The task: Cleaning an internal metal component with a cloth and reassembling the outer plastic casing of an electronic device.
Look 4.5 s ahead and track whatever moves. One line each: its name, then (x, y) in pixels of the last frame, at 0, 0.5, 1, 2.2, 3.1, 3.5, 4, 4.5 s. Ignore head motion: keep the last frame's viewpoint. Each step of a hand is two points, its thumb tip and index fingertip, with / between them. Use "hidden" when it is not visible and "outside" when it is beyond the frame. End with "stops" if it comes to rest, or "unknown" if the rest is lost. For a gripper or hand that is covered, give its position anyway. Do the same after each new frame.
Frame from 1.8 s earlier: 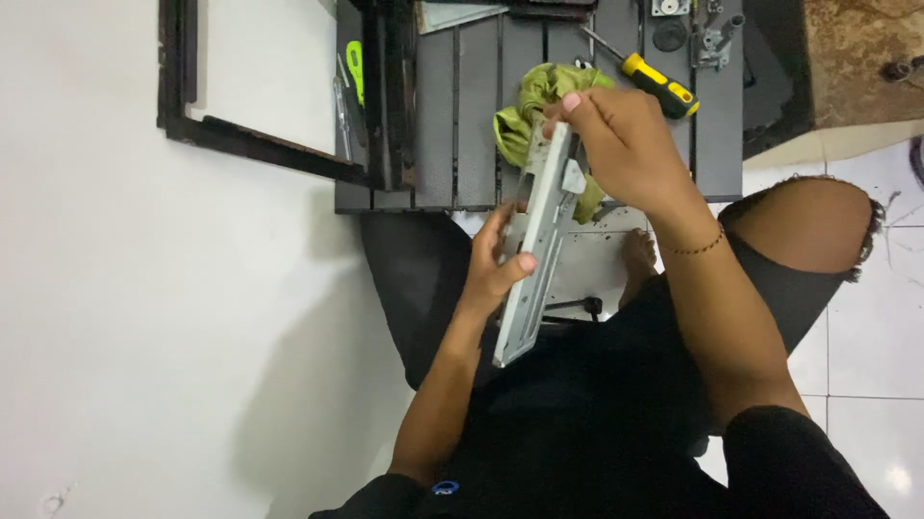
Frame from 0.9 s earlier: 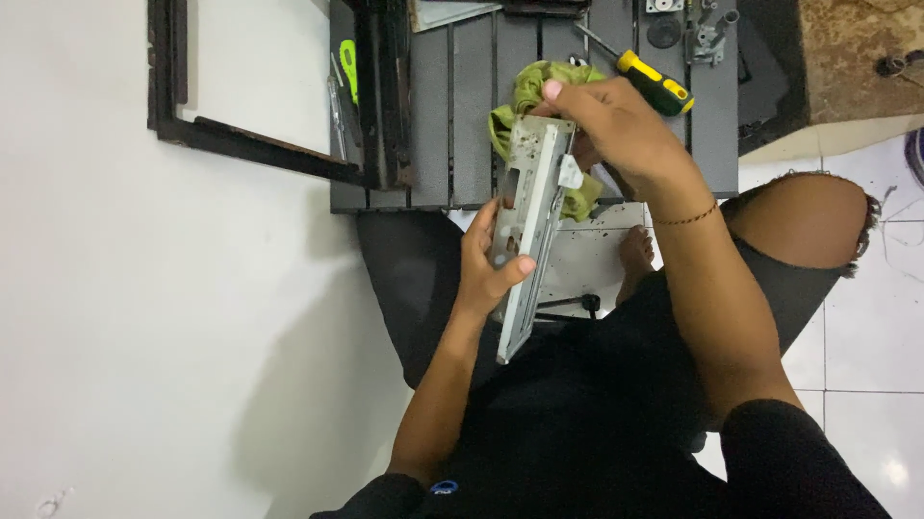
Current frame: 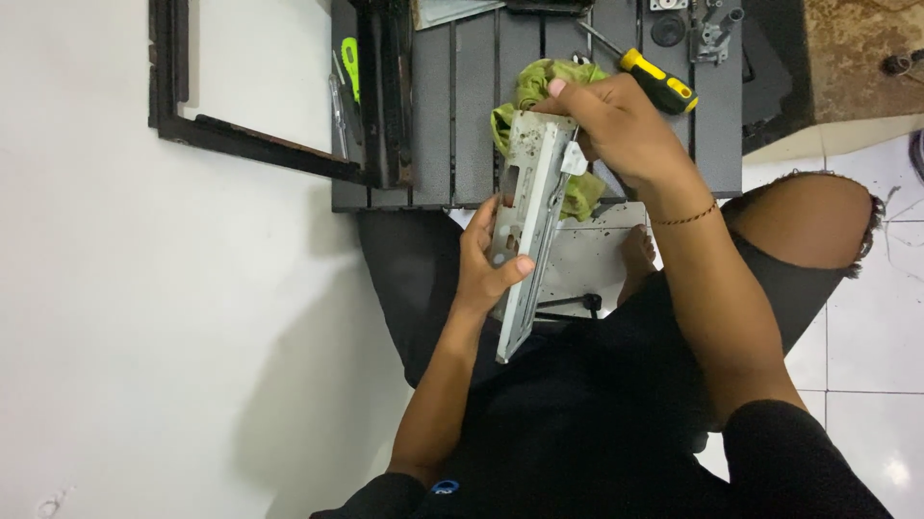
left hand: (526, 264)/(514, 195) (497, 253)/(516, 201) (512, 256)/(528, 202) (518, 261)/(515, 195) (525, 264)/(514, 192) stops
right hand: (555, 89)/(541, 121) (552, 94)/(556, 144) (559, 95)/(542, 97) (548, 100)/(531, 116) (557, 89)/(532, 96) (545, 101)/(529, 113) (550, 98)/(524, 100) (554, 100)/(524, 85)

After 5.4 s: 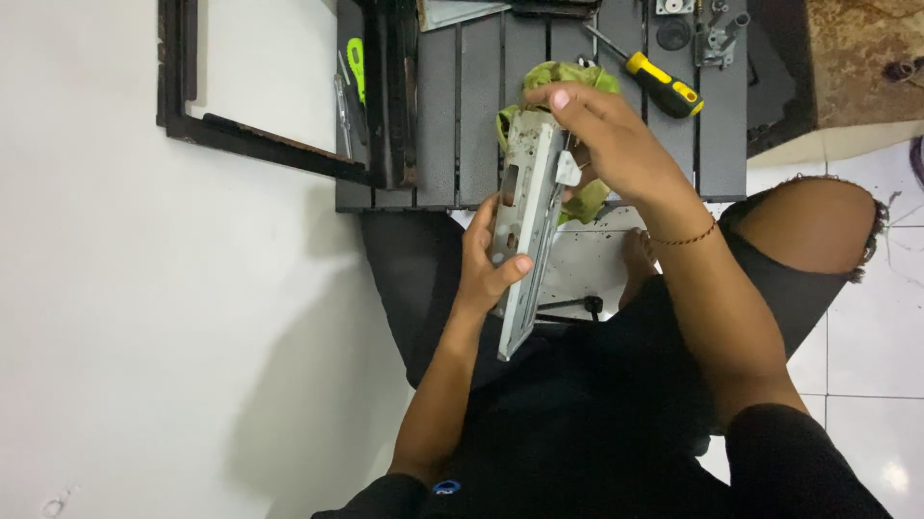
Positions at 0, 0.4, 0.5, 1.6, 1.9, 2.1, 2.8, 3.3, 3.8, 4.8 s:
silver metal bracket with cutouts: (528, 234) (532, 238) (531, 238) (535, 206) (538, 197) (536, 195) (527, 192) (534, 189) (535, 197) (532, 199)
left hand: (528, 264)/(518, 194) (531, 265)/(515, 194) (529, 264)/(512, 197) (552, 242)/(525, 178) (557, 238)/(530, 177) (559, 241)/(532, 174) (550, 229)/(528, 171) (560, 219)/(537, 170) (560, 223)/(527, 174) (558, 223)/(533, 177)
right hand: (557, 99)/(529, 101) (562, 103)/(535, 121) (560, 105)/(532, 120) (583, 68)/(545, 77) (588, 71)/(554, 84) (590, 70)/(553, 92) (581, 78)/(549, 94) (579, 70)/(548, 91) (587, 86)/(558, 102) (577, 85)/(553, 101)

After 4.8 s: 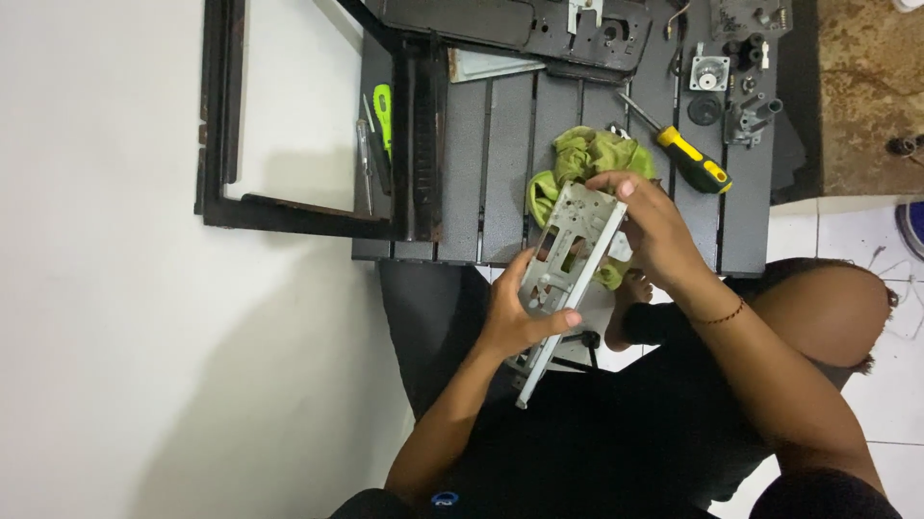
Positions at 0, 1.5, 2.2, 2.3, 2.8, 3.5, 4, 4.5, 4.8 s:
silver metal bracket with cutouts: (560, 285) (578, 295) (582, 313) (583, 314) (599, 321) (590, 317) (566, 310) (531, 276) (517, 228)
left hand: (587, 318)/(560, 254) (589, 328)/(569, 256) (591, 323)/(564, 256) (589, 323)/(564, 257) (595, 330)/(569, 258) (592, 328)/(563, 260) (575, 303)/(536, 238) (516, 224)/(493, 184) (475, 260)/(500, 262)
right hand: (621, 184)/(588, 181) (631, 184)/(608, 177) (629, 175)/(591, 181) (634, 175)/(595, 177) (640, 180)/(603, 176) (631, 185)/(591, 180) (668, 179)/(614, 146) (532, 265)/(554, 169) (511, 196)/(548, 119)

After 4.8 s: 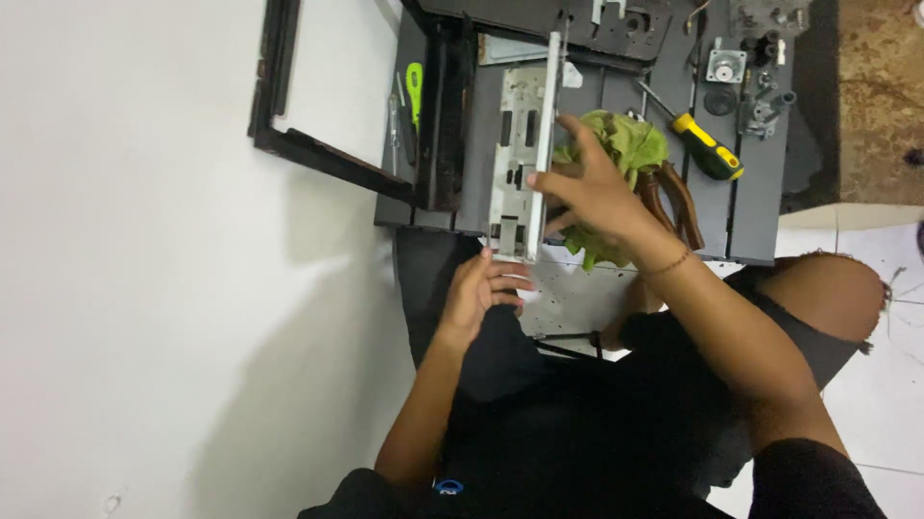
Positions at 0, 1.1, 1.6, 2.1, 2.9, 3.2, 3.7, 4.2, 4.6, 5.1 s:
silver metal bracket with cutouts: (523, 161) (506, 144) stops
long dark casing panel with metal clip: (546, 17) (546, 17) outside (548, 31) (539, 123) (525, 222) (549, 247) (541, 242) (540, 246) (530, 248)
left hand: (486, 247)/(509, 255) (493, 235)/(509, 239) (501, 238)/(511, 247) (526, 250)/(525, 251) (583, 195)/(569, 173) (533, 217)/(536, 187) (541, 229)/(565, 232) (532, 237)/(550, 216) (536, 245)/(540, 218) (531, 242)/(533, 214)
right hand: (521, 173)/(556, 119) (627, 27)/outside (631, 56)/outside unknown

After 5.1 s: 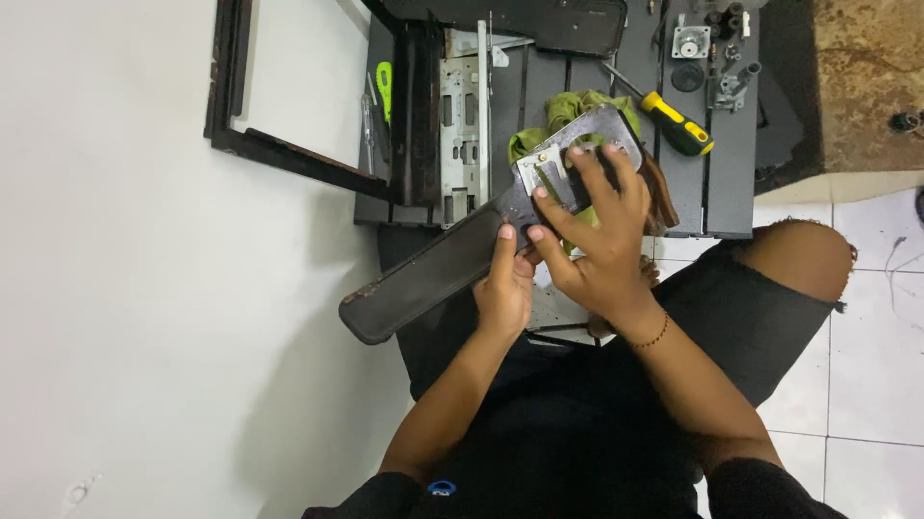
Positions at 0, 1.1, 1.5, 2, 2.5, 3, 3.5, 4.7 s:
right hand: (531, 218)/(531, 196) (539, 216)/(539, 202) (545, 219)/(545, 205) (551, 216)/(554, 203) (552, 218)/(553, 202) (554, 215)/(547, 207) (560, 217)/(552, 209) (560, 222)/(554, 209)

